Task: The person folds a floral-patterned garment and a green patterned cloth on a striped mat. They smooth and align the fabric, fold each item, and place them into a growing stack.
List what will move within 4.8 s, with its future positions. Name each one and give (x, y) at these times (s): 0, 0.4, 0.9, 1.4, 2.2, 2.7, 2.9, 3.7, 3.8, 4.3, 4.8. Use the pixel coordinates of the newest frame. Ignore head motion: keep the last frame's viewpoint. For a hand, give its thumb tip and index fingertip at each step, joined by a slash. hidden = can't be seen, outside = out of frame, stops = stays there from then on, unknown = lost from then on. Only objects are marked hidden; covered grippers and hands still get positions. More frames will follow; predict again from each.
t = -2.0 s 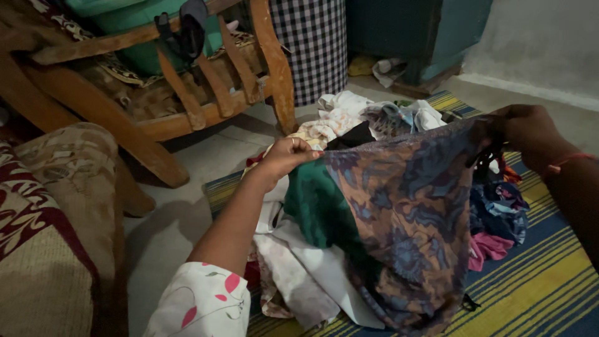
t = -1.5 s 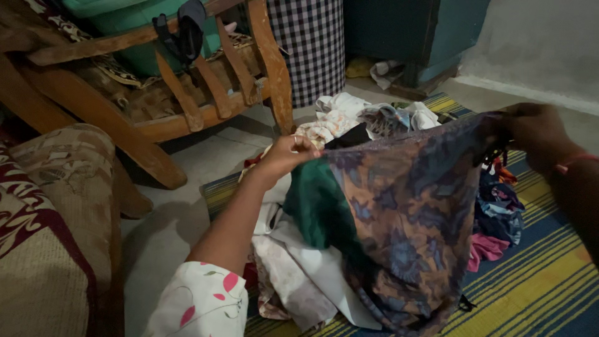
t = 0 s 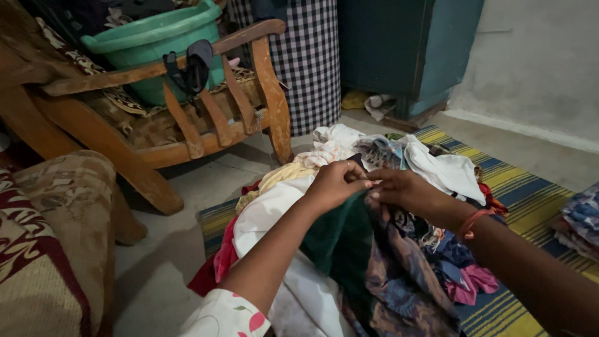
green and brown patterned shawl: (374, 257) (380, 257) (399, 246) (396, 244) (415, 255) (425, 250) (428, 245) (458, 227) (457, 227) (429, 211) (433, 236)
left hand: (370, 184)/(364, 180) (378, 194)/(372, 190) (372, 192)/(357, 196) (345, 200)/(344, 176) (403, 227)/(402, 241) (428, 224)/(407, 232) (424, 220)/(412, 216) (338, 263)/(335, 242) (325, 251)/(323, 231) (264, 159)/(241, 152) (259, 221)/(258, 221)
right hand: (377, 196)/(365, 181) (388, 190)/(383, 188) (433, 149)/(427, 150) (434, 153)/(428, 153) (462, 158)/(450, 156) (478, 132)/(468, 134) (480, 129)/(469, 127) outside outside (566, 119)/(559, 121) (591, 127)/(583, 127)

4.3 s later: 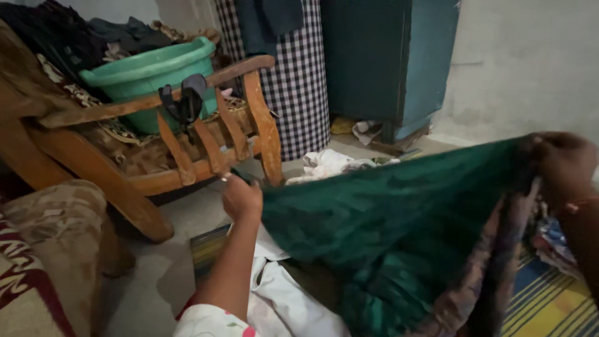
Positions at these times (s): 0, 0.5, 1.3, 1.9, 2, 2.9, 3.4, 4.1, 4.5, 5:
green and brown patterned shawl: (416, 229) (422, 254) (427, 267) (416, 283) (417, 289) (422, 196) (419, 206) (418, 245) (411, 202) (408, 174)
left hand: (256, 181)/(233, 174) (251, 243)/(250, 242) (256, 213)/(243, 214) (220, 234)/(226, 248) (220, 241)/(223, 253) (290, 154)/(278, 112) (273, 172)/(260, 128) (264, 179)/(281, 193) (327, 115)/(318, 80) (348, 109)/(321, 69)
right hand: (537, 140)/(531, 141) (560, 147)/(553, 147) (573, 168)/(565, 173) (582, 201)/(574, 205) (582, 206)/(573, 209) (598, 116)/(590, 119) (575, 129)/(567, 129) (536, 143)/(534, 138) (547, 140)/(542, 136) (560, 112)/(559, 107)

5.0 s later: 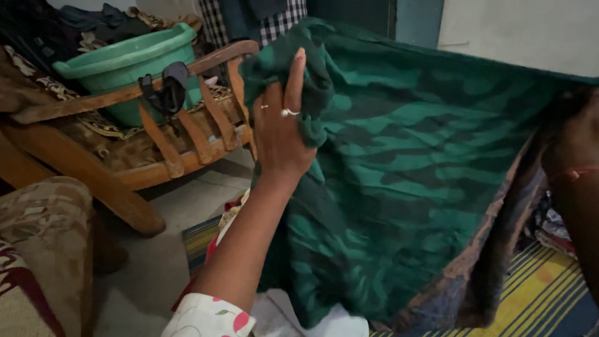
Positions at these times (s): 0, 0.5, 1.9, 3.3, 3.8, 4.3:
green and brown patterned shawl: (402, 168) (402, 215) (378, 300) (388, 303) (389, 300) (392, 297)
left hand: (331, 99)/(297, 52) (267, 103)/(271, 115) (202, 257)/(193, 262) (410, 250)/(411, 242) (396, 245)/(389, 241) (399, 229)/(390, 219)
right hand: (563, 98)/(561, 92) (568, 115)/(573, 109) (518, 241)/(522, 242) (459, 180)/(455, 173) (470, 176)/(464, 168) (482, 173)/(476, 165)

